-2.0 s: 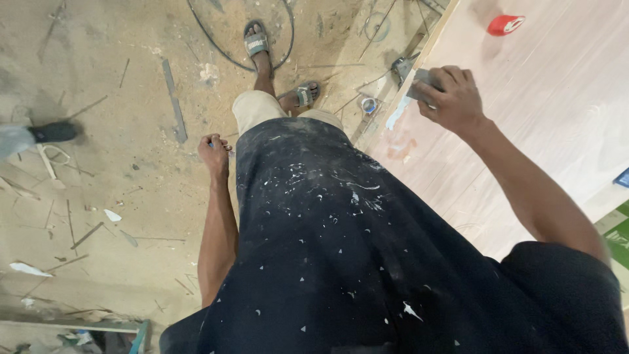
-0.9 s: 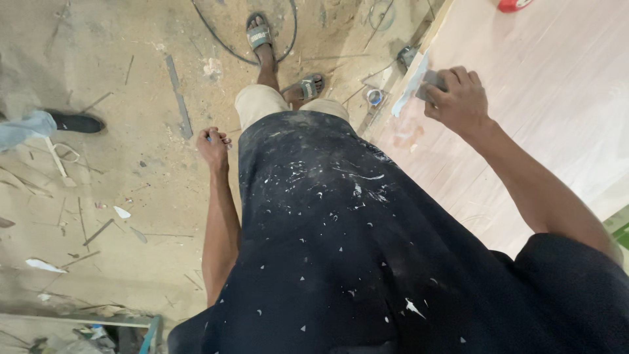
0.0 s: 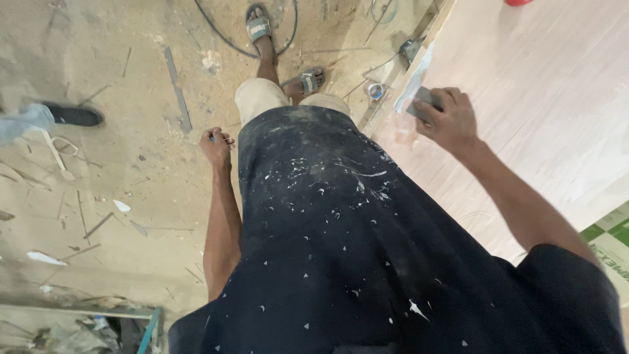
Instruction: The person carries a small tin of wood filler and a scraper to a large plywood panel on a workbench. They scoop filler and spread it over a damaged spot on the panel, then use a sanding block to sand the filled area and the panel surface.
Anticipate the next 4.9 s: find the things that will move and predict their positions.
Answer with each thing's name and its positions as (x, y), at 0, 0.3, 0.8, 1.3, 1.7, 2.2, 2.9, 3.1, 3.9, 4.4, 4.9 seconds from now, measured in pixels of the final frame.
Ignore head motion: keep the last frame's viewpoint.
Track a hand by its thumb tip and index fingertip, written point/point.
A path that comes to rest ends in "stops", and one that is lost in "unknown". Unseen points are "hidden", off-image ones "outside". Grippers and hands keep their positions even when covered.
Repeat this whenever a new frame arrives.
flat metal filler scraper: (425, 103) (411, 104) (435, 134) (347, 128) (371, 100) (377, 89) (384, 86) (389, 61) outside (434, 54) (430, 88)
small red filler container: (518, 2) (518, 2) (518, 2) (518, 2) (518, 2) (518, 2) (518, 2) (518, 2) (518, 2) (518, 2) (509, 19)
small blue pen-like tool: (211, 137) (205, 139) hidden hidden hidden hidden hidden hidden outside outside hidden
left hand: (216, 130)/(221, 129) (211, 130)/(215, 130) (212, 103)/(212, 117) outside outside outside outside outside outside (479, 10)/(517, 7) (478, 24)/(485, 22)
right hand: (420, 118)/(417, 102) (405, 121)/(404, 105) (426, 143)/(432, 128) (358, 139)/(358, 133) (382, 108)/(374, 119) (379, 96)/(387, 107) (394, 82)/(392, 98) (402, 60)/(391, 78) (422, 8)/outside (430, 80)/(446, 65) (433, 108)/(447, 91)

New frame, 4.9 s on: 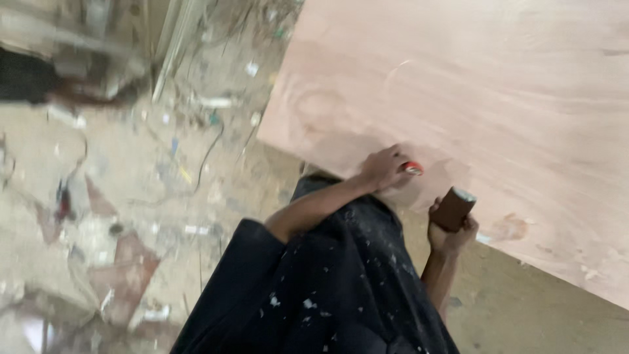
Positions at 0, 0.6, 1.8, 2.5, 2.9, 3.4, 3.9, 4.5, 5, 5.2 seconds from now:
flat metal filler scraper: (453, 209) (372, 204) outside outside outside outside outside outside outside outside
small red filler container: (412, 168) (340, 141) outside outside outside outside stops
left hand: (411, 173)/(410, 161) (335, 147)/(337, 139) outside outside outside outside outside outside outside outside
right hand: (471, 212)/(458, 189) (391, 209)/(382, 191) outside outside outside outside outside outside outside outside

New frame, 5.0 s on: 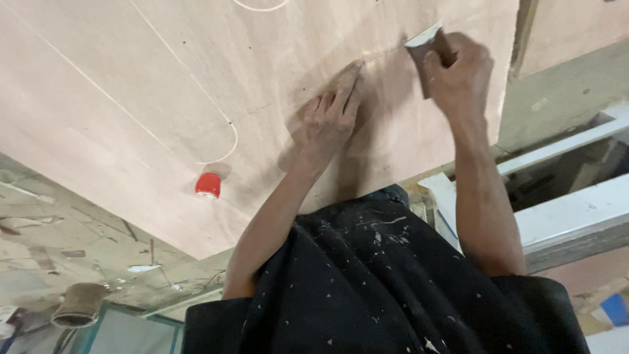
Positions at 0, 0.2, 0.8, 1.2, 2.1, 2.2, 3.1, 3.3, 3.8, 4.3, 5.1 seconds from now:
flat metal filler scraper: (430, 57) (482, 35) (437, 55) (428, 45) (545, 8) (541, 6) (382, 56) (390, 63) (355, 69) (361, 66) (463, 114)
left hand: (339, 94)/(353, 73) (338, 90)/(355, 70) (336, 100)/(343, 80) (336, 95)/(342, 75) (338, 97)/(344, 78) (340, 97)/(345, 78) (317, 117)/(316, 105) (294, 176)/(292, 169) (188, 203)/(188, 196) (189, 201)/(186, 195) (226, 188)/(223, 182)
right hand: (438, 55)/(437, 49) (485, 35)/(484, 27) (441, 46)/(440, 38) (431, 43)/(431, 39) (558, 2)/outside (551, 3)/outside (387, 59)/(388, 47) (392, 60)/(392, 47) (351, 73)/(350, 60) (357, 68)/(355, 61) (462, 120)/(467, 101)

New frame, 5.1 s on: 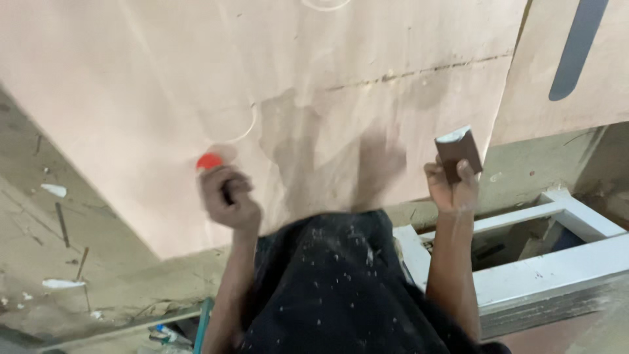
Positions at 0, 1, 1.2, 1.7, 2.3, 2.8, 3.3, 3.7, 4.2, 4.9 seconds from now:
flat metal filler scraper: (458, 154) (520, 120) (526, 104) (364, 100) (366, 106) (364, 105) (387, 113) (374, 117) (375, 93) (379, 109)
left hand: (227, 179)/(227, 171) (395, 121)/(392, 119) (428, 183)/(442, 177) (211, 210)/(214, 207) (221, 217)/(223, 216) (219, 219)/(224, 219) (219, 219)/(220, 219) (219, 223)/(218, 223) stops
right hand: (457, 159)/(462, 145) (513, 128)/(524, 93) (512, 114)/(521, 81) (371, 103)/(354, 78) (378, 124)/(363, 98) (371, 108)/(356, 84) (388, 117)/(368, 95) (381, 127)/(367, 100) (379, 106)/(366, 79) (390, 116)/(377, 86)

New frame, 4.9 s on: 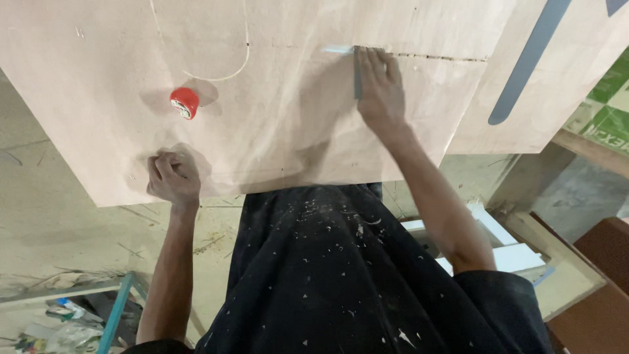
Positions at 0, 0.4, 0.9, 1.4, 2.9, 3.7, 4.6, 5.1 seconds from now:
flat metal filler scraper: (364, 72) (362, 79) (394, 49) (350, 68) (166, 148) outside hidden hidden
left hand: (176, 155)/(174, 157) (175, 158)/(175, 159) (179, 151)/(178, 150) (179, 150)/(180, 146) (66, 158)/(58, 134) outside unknown
right hand: (371, 83)/(367, 48) (367, 87)/(362, 56) (389, 59)/(385, 34) (358, 73)/(351, 50) (163, 166)/(163, 131) outside unknown

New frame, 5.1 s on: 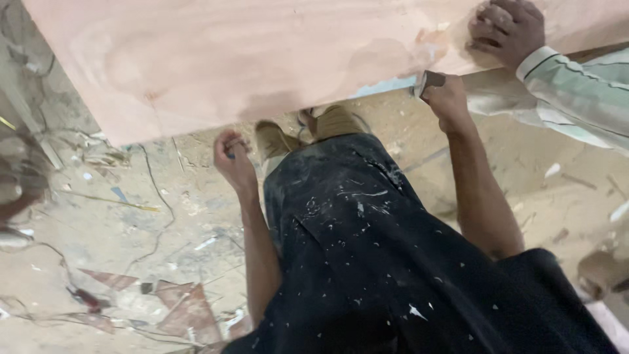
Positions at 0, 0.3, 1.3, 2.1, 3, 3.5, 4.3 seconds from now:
flat metal filler scraper: (429, 85) (422, 96) (395, 108) (364, 115) (395, 129) (389, 122) (436, 188)
small blue pen-like tool: (230, 153) (168, 37) (183, 29) (187, 28) (191, 24) (213, 36) hidden
left hand: (234, 140)/(232, 129) (174, 25)/(174, 17) (186, 17)/(191, 12) (191, 12)/(195, 9) (194, 5)/(201, 2) (224, 29)/(233, 14) (395, 94)/(438, 53)
right hand: (422, 87)/(415, 79) (419, 94)/(416, 88) (390, 112)/(395, 105) (357, 120)/(366, 112) (382, 126)/(403, 103) (383, 119)/(395, 100) (435, 191)/(438, 175)

